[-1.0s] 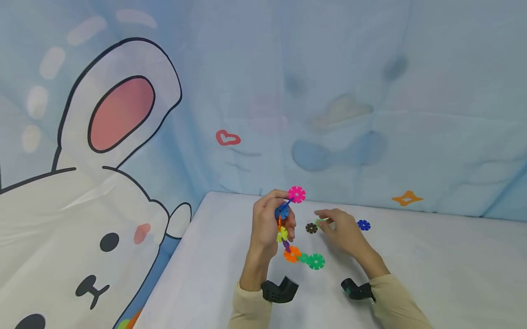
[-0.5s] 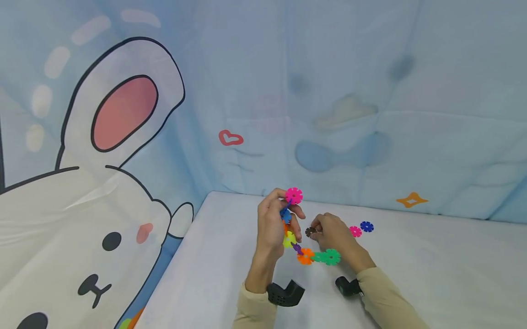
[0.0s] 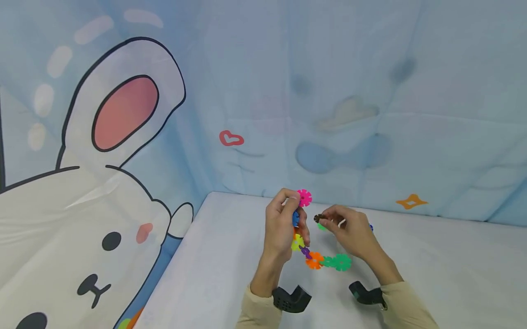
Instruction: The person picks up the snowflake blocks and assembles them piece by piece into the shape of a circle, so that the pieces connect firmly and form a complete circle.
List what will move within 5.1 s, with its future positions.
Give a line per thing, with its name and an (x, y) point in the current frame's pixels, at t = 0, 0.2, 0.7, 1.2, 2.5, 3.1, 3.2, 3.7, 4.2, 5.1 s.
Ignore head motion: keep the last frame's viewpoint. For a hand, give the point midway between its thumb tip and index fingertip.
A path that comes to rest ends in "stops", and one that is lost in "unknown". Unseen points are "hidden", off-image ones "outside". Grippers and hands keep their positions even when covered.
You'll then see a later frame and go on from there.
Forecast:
multicolored snowflake block chain: (297, 242) (304, 246) (317, 254) (316, 256) (304, 251) (306, 253) (306, 253) (304, 253) (305, 255) (305, 259)
brown snowflake block: (319, 218) (335, 202) (340, 207) (340, 209) (329, 207) (333, 211) stops
light green snowflake block: (322, 227) (322, 227) (322, 227) (322, 227) (322, 227) (325, 238) (324, 238) (329, 222) (355, 207) (354, 212)
left hand: (314, 199) (321, 201) (334, 206) (335, 208) (325, 208) (328, 211) (328, 211) (327, 210) (327, 210) (332, 211)
right hand: (334, 219) (350, 204) (356, 208) (357, 212) (335, 228) (336, 237) (336, 237) (342, 219) (365, 202) (360, 204)

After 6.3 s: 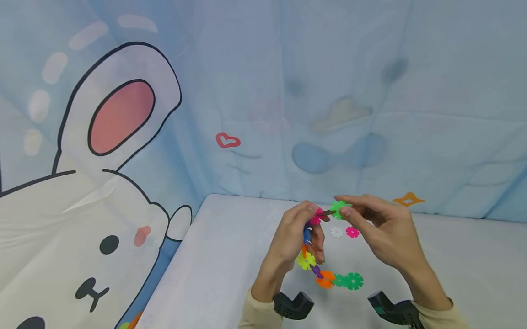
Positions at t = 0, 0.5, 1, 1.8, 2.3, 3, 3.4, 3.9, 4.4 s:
multicolored snowflake block chain: (306, 261) (310, 264) (312, 263) (317, 264) (325, 264) (330, 269) (328, 271) (326, 270) (323, 268)
brown snowflake block: (326, 213) (312, 213) (306, 212) hidden hidden hidden hidden hidden hidden
light green snowflake block: (338, 209) (322, 208) (315, 205) (317, 204) (322, 204) (327, 208) (328, 210) (324, 210) (317, 208)
white snowflake block: (337, 232) (337, 232) (335, 231) (349, 203) (346, 201) (341, 209) (338, 212) (334, 210) (328, 208)
left hand: (334, 213) (327, 210) (320, 206) (326, 206) (328, 205) (334, 209) (335, 211) (329, 210) (326, 209)
right hand: (352, 207) (356, 200) (346, 233) (357, 209) (358, 207) (352, 209) (353, 212) (347, 208) (367, 228)

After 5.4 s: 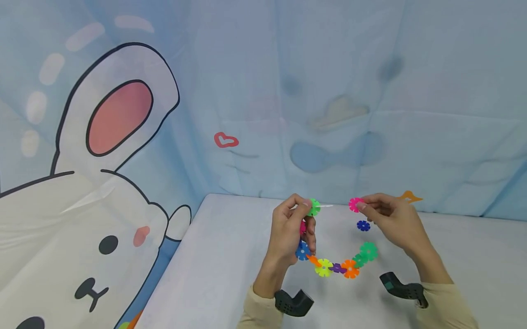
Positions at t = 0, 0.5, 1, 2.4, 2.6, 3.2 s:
multicolored snowflake block chain: (324, 268) (326, 271) (324, 266) (338, 279) (340, 274) (343, 269)
light green snowflake block: (314, 207) (318, 209) (322, 212) (325, 217) (319, 222) (308, 221)
white snowflake block: (325, 206) (332, 207) (335, 210) (333, 214) (327, 217) (315, 211)
pink snowflake block: (356, 205) (349, 206) (353, 207) (346, 209) (339, 211) (324, 203)
left hand: (325, 208) (329, 210) (331, 214) (337, 211) (336, 210) (326, 206)
right hand: (370, 205) (366, 206) (369, 206) (363, 211) (355, 211) (380, 216)

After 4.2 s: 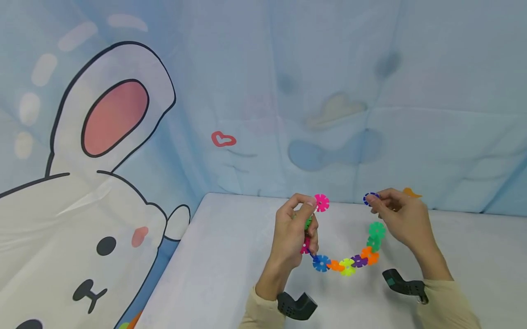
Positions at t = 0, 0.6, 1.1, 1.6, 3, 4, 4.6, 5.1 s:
multicolored snowflake block chain: (348, 267) (353, 268) (355, 272) (357, 274) (369, 268) (370, 271) (372, 268) (363, 280)
light green snowflake block: (308, 223) (309, 224) (312, 225) (315, 227) (307, 240) (295, 243) (298, 239) (320, 240)
white snowflake block: (315, 212) (315, 212) (318, 214) hidden hidden hidden hidden (331, 229)
pink snowflake block: (321, 203) (322, 202) (325, 205) (328, 208) (319, 217) (326, 227) (326, 223) (342, 223)
dark blue snowflake block: (371, 198) (343, 202) (340, 206) (339, 209) (338, 217) (344, 228) (343, 226) (352, 227)
left hand: (329, 203) (329, 203) (332, 206) (334, 209) (326, 216) (332, 225) (333, 223) (344, 220)
right hand: (381, 202) (359, 205) (355, 208) (355, 207) (382, 221) (385, 232) (379, 227) (366, 220)

